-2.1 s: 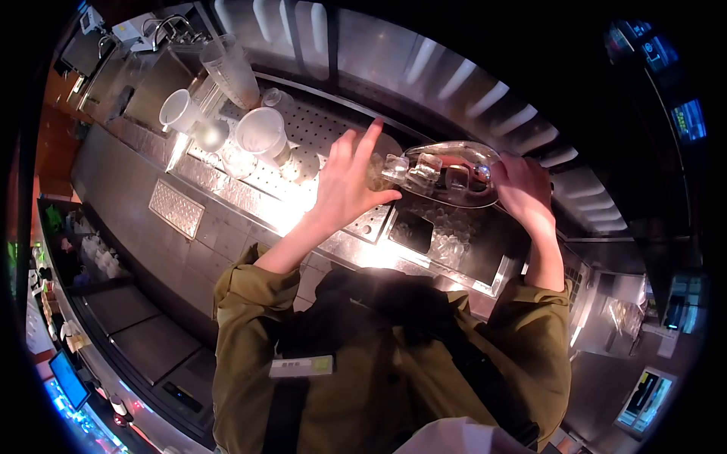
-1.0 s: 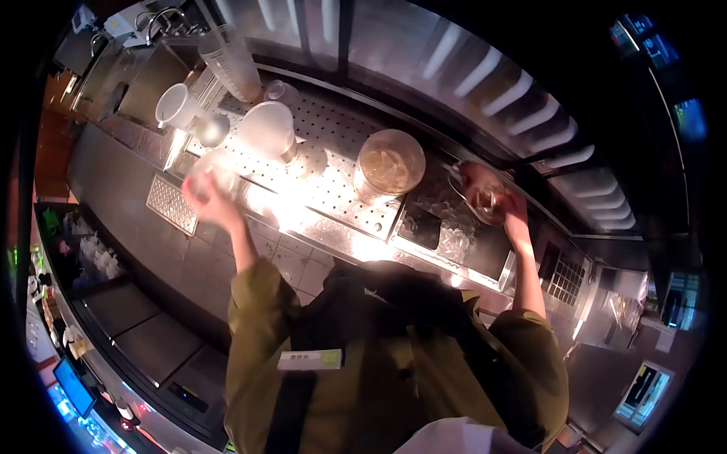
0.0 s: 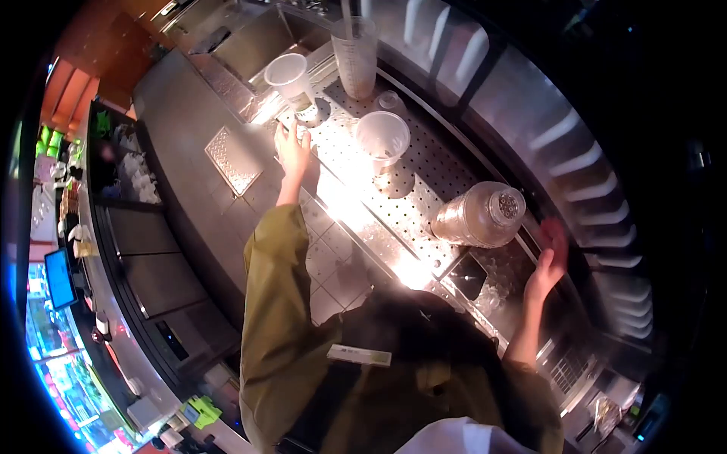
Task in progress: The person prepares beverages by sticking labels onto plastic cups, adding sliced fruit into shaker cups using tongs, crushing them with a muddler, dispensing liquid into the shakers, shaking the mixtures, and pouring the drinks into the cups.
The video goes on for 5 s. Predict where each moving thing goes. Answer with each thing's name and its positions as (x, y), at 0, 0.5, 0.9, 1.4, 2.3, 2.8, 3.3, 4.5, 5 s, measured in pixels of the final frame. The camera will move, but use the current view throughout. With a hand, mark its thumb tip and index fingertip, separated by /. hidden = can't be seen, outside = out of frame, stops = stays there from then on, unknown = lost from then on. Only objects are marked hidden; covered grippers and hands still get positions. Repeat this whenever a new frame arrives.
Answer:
clear plastic shaker cup: (465, 219) (460, 215) (469, 224) (452, 232) (274, 321) (236, 354) (304, 326) (284, 280) (279, 310)
clear domed shaker strainer lid: (496, 211) (490, 211) (498, 214) (477, 277) (378, 429) outside outside (350, 410) (339, 438)
small clear shaker cap: (295, 132) (314, 184) (514, 216) (489, 297) (402, 450) outside outside (367, 442) outside
left hand: (305, 133)/(293, 122) (328, 178)/(307, 165) (511, 233)/(522, 196) (432, 216)/(459, 209) (233, 438)/(221, 372) outside/(182, 415) (206, 438)/(192, 369) (192, 349)/(226, 304) (196, 369)/(219, 326)
right hand: (542, 249)/(554, 220) (475, 230)/(510, 186) (564, 211)/(528, 178) (488, 340)/(505, 287) outside outside outside outside outside

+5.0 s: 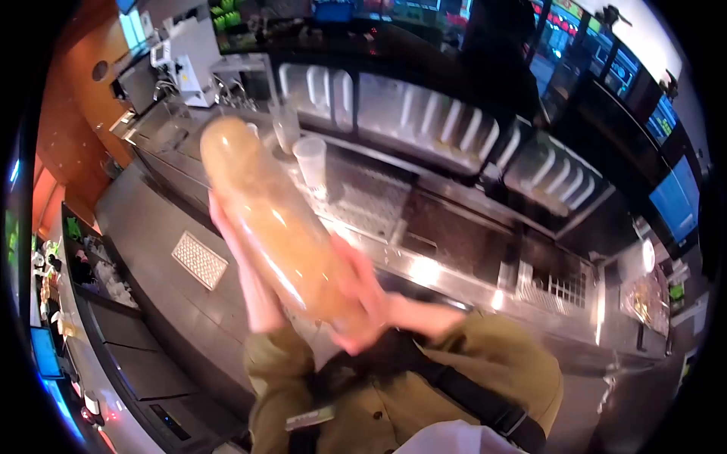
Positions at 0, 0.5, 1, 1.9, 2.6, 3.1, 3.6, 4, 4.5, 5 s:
clear plastic shaker cup: (266, 209) (277, 223) (275, 226) (269, 219) (239, 223) (324, 279) (315, 254) (293, 195) (282, 155) (270, 154)
clear domed shaker strainer lid: (331, 299) (351, 314) (345, 311) (337, 311) (307, 264) (327, 254) (317, 227) (288, 168) (300, 119) (318, 132)
small clear shaker cap: (353, 323) (379, 333) (373, 325) (352, 336) (326, 278) (319, 236) (344, 173) (354, 212) stops
left hand: (217, 191)/(239, 164) (217, 223)/(233, 175) (222, 199)/(239, 172) (218, 206)/(241, 177) (196, 210)/(224, 189) (345, 300)/(293, 260) (322, 262)/(288, 226) (299, 198)/(265, 176) (290, 146)/(280, 122) (285, 151)/(288, 124)
right hand: (344, 345)/(351, 281) (357, 345)/(368, 297) (356, 337)/(352, 275) (335, 339)/(334, 279) (302, 296)/(287, 229) (305, 242)/(323, 235) (350, 178)/(346, 164) (328, 161)/(327, 145) (310, 105)/(305, 108) (332, 115)/(326, 122)

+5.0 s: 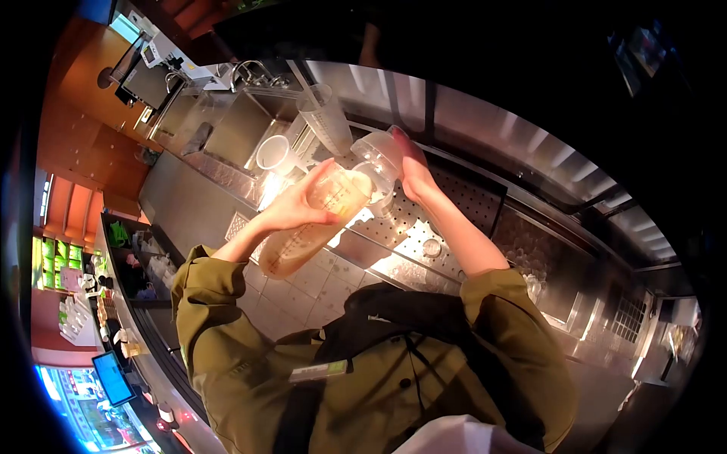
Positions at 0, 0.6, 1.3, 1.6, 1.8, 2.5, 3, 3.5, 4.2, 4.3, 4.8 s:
clear plastic shaker cup: (312, 225) (305, 218) (303, 214) (303, 211) (306, 211) (376, 311) (436, 341) (455, 339) (490, 334) (494, 330) (511, 375)
metal ice scoop: hidden hidden hidden hidden hidden hidden (525, 241) (511, 243) (539, 307) (554, 301) hidden
clear domed shaker strainer lid: (378, 154) (377, 158) (426, 160) (434, 185) stops
left hand: (334, 222)/(329, 160) (324, 223)/(328, 158) (321, 221)/(329, 156) (323, 222)/(329, 157) (322, 222)/(326, 158) (392, 317)/(329, 323) (452, 341)/(400, 349) (474, 350)/(425, 342) (501, 346)/(495, 305) (498, 351)/(492, 311) (508, 391)/(498, 355)
right hand: (397, 130)/(387, 132) (394, 137)/(391, 134) (441, 145)/(440, 140) (429, 180)/(445, 171) (432, 183)/(450, 170) (486, 282)/(486, 279) (538, 245)/(546, 248) (520, 243)/(521, 245) (571, 291)/(573, 286) (586, 284)/(588, 282) (517, 289)/(519, 288)

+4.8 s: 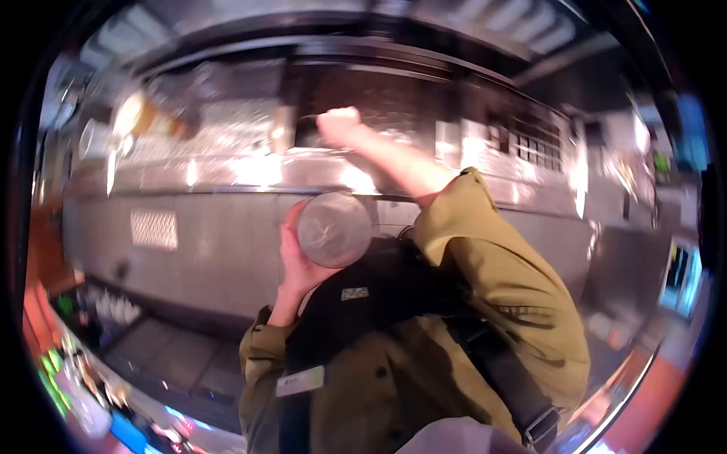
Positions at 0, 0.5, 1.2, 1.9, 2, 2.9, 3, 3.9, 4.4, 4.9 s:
clear plastic shaker cup: (333, 232) (584, 281) (640, 215) (643, 195) (644, 196) (643, 194) (644, 194) (645, 192) (642, 203) (645, 213)
metal tongs: hidden hidden (640, 185) (634, 176) (639, 177) (647, 181) (655, 187) (658, 191) (636, 177) hidden
left hand: (342, 254)/(297, 210) (571, 298)/(590, 257) (636, 228)/(641, 194) (645, 208)/(642, 187) (646, 208)/(642, 187) (642, 203)/(643, 181) (643, 203)/(643, 180) (642, 203)/(645, 179) (644, 210)/(638, 191) (639, 212)/(652, 218)
right hand: (323, 136)/(329, 135) (567, 271)/(564, 266) (639, 198)/(641, 198) (633, 181)/(634, 176) (636, 182)/(637, 178) (647, 185)/(644, 185) (654, 191)/(652, 187) (656, 195)/(653, 190) (635, 181)/(635, 176) (633, 178)/(634, 169)

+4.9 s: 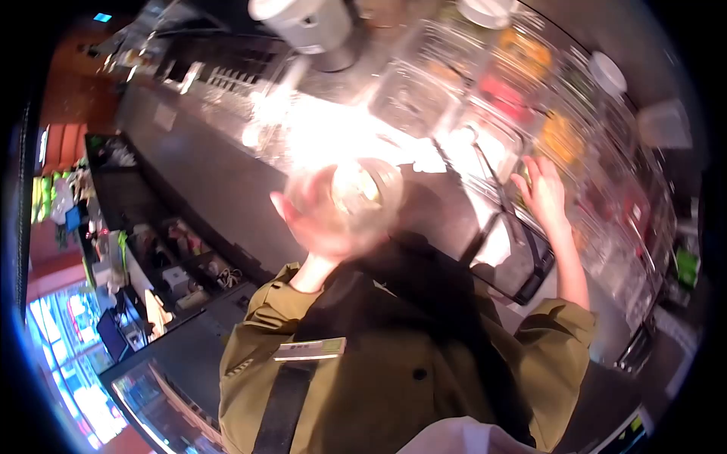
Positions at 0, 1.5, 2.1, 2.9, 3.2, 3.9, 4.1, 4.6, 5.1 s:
clear plastic shaker cup: (346, 204) (202, 98) (202, 92) (199, 96) stops
translucent white muddler: (289, 84) (171, 73) (195, 79) (192, 82) (197, 84) (182, 72) (181, 68) (190, 77) (173, 78)
left hand: (378, 216)/(284, 197) (210, 101)/(206, 75) (204, 103)/(206, 79) (204, 104)/(208, 77) (201, 106)/(206, 78) stops
right hand: (514, 177)/(525, 158) (132, 77)/(142, 40) (163, 74)/(172, 62) (167, 83)/(172, 64) (169, 83)/(180, 56) (106, 50)/(111, 41) (108, 53)/(117, 41) (158, 72)/(168, 55) (143, 74)/(151, 63)

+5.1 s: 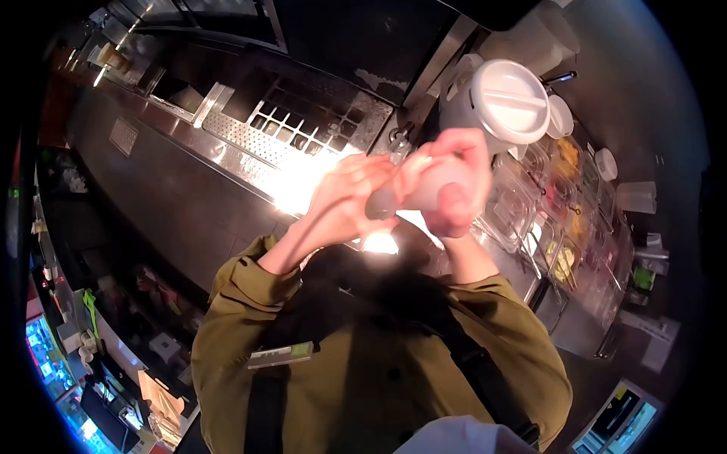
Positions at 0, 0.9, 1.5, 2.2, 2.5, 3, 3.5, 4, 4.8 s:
clear plastic shaker cup: (373, 204) (366, 212) (362, 216) (359, 216) (358, 220) (360, 216) (358, 180) (297, 39) (294, 35)
translucent white muddler: (415, 191) (441, 200) (451, 217) (418, 230) (404, 213) (510, 241) (433, 183) (354, 179) (45, 133)
left hand: (394, 219)/(395, 178) (388, 228)/(388, 191) (386, 227)/(382, 203) (385, 229)/(384, 194) (378, 230)/(378, 197) (383, 236)/(388, 185) (373, 212)/(338, 162) (321, 18)/outside (321, 23)/outside
right hand: (420, 183)/(439, 163) (462, 202)/(450, 168) (501, 243)/(467, 173) (529, 295)/(509, 174) (421, 235)/(397, 168) (617, 277)/(585, 207) (426, 257)/(428, 216) (352, 216)/(350, 192) unknown

